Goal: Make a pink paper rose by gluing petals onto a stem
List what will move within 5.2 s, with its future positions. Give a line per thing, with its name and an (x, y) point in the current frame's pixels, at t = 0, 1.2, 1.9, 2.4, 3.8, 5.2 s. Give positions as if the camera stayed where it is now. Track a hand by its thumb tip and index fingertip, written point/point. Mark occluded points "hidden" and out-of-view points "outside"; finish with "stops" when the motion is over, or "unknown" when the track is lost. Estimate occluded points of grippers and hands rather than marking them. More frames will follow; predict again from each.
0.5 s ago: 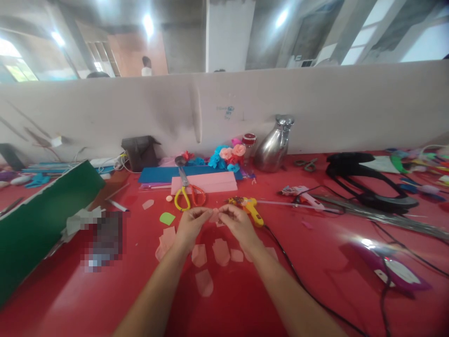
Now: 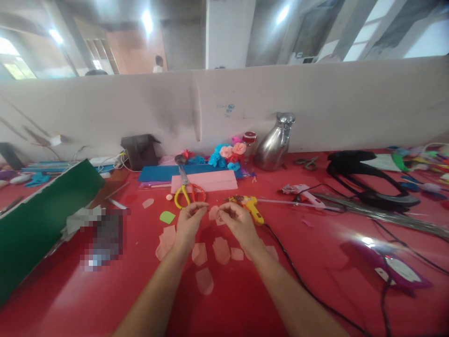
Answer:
pink paper petal: (215, 213) (213, 212) (216, 215) (215, 214) (234, 206) (206, 219)
left hand: (208, 207)/(210, 207) (212, 213)/(214, 212) (213, 214)/(216, 212) (213, 212)/(215, 211) (226, 228)/(233, 225) (207, 215)/(208, 215)
right hand: (220, 211)/(219, 212) (219, 215)/(215, 214) (220, 215)/(216, 215) (219, 214)/(215, 215) (242, 202)/(242, 206) (232, 227)/(229, 222)

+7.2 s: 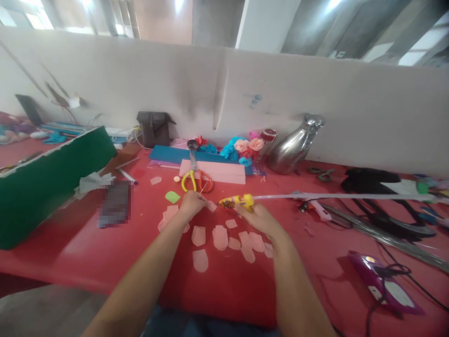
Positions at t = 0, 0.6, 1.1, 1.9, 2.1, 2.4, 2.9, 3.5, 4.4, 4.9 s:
pink paper petal: (211, 206) (211, 205) (210, 205) (211, 206) (211, 205) (211, 206) (215, 201) (223, 192) (229, 188) (227, 189)
left hand: (207, 204)/(207, 204) (209, 206)/(209, 207) (210, 207)/(208, 207) (211, 207)/(208, 207) (211, 207)/(207, 208) (208, 206)/(207, 207) (213, 199)/(210, 199) (212, 188)/(212, 185) (220, 196)/(220, 189) (219, 196)/(220, 190)
right hand: (236, 204)/(239, 214) (231, 209)/(230, 209) (230, 208)/(232, 211) (231, 208)/(234, 209) (232, 206)/(234, 209) (235, 201)/(240, 216) (249, 194)/(248, 191) (224, 187)/(221, 190) (236, 187)/(233, 188) (234, 186)/(230, 187)

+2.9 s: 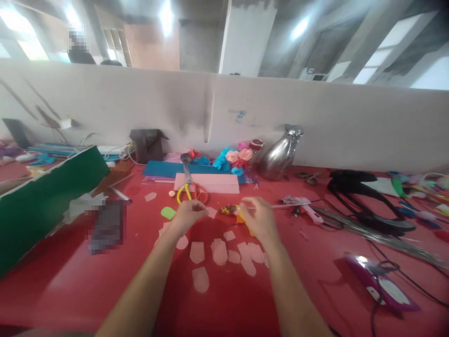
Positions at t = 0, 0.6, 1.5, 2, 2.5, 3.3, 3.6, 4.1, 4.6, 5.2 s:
pink paper petal: (211, 213) (217, 203) (223, 199) (221, 200) (222, 202) (225, 202) (221, 203) (220, 205) (221, 207) (218, 210)
left hand: (208, 211)/(206, 211) (207, 201)/(207, 197) (215, 208)/(215, 201) (214, 208)/(215, 202) (214, 208)/(215, 204) (214, 208)/(215, 202) (216, 210)/(217, 205) (215, 208)/(217, 208) (216, 210)/(217, 212) (213, 210)/(215, 212)
right hand: (243, 203)/(242, 200) (219, 199)/(215, 202) (229, 197)/(227, 198) (228, 197)/(224, 198) (225, 198)/(221, 202) (228, 198)/(227, 205) (225, 200)/(221, 204) (223, 200)/(220, 206) (223, 201)/(221, 207) (219, 203)/(217, 208)

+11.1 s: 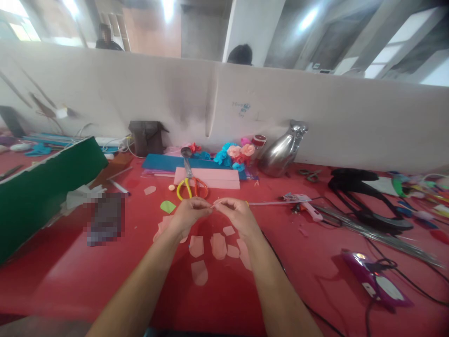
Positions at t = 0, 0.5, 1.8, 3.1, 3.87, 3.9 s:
pink paper petal: (215, 205) (216, 203) (203, 190) stops
thin stem stick: (212, 208) (212, 206) (203, 198) stops
left hand: (214, 209)/(213, 208) (214, 208)/(212, 208) (205, 196)/(204, 196) (210, 202)/(208, 203) stops
right hand: (217, 203)/(214, 205) (217, 204)/(216, 205) (205, 210)/(201, 212) (206, 208)/(205, 207) (221, 197)/(219, 202) (220, 197)/(218, 202)

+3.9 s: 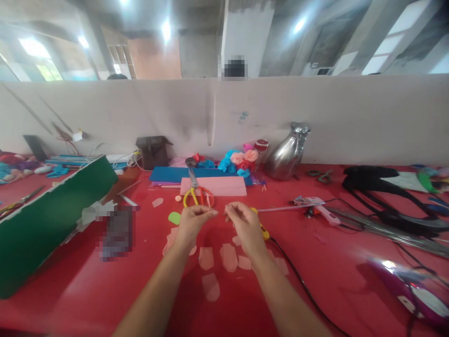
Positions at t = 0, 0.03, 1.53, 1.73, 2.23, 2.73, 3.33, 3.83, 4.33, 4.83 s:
pink paper petal: (208, 200) (208, 200) (213, 198) (211, 196) (211, 199) (215, 199) (217, 205) (219, 205) (220, 202) (220, 200)
pink paper petal: hidden hidden hidden hidden hidden hidden hidden hidden (266, 270) (249, 219)
right hand: (226, 206)/(225, 212) (225, 207)/(224, 211) (223, 209)/(219, 212) (229, 207)/(226, 208) (241, 203)/(243, 190) (259, 237)/(254, 234) (267, 273)/(266, 272) (266, 278)/(264, 280) (268, 280)/(266, 284) (251, 223)/(256, 228)

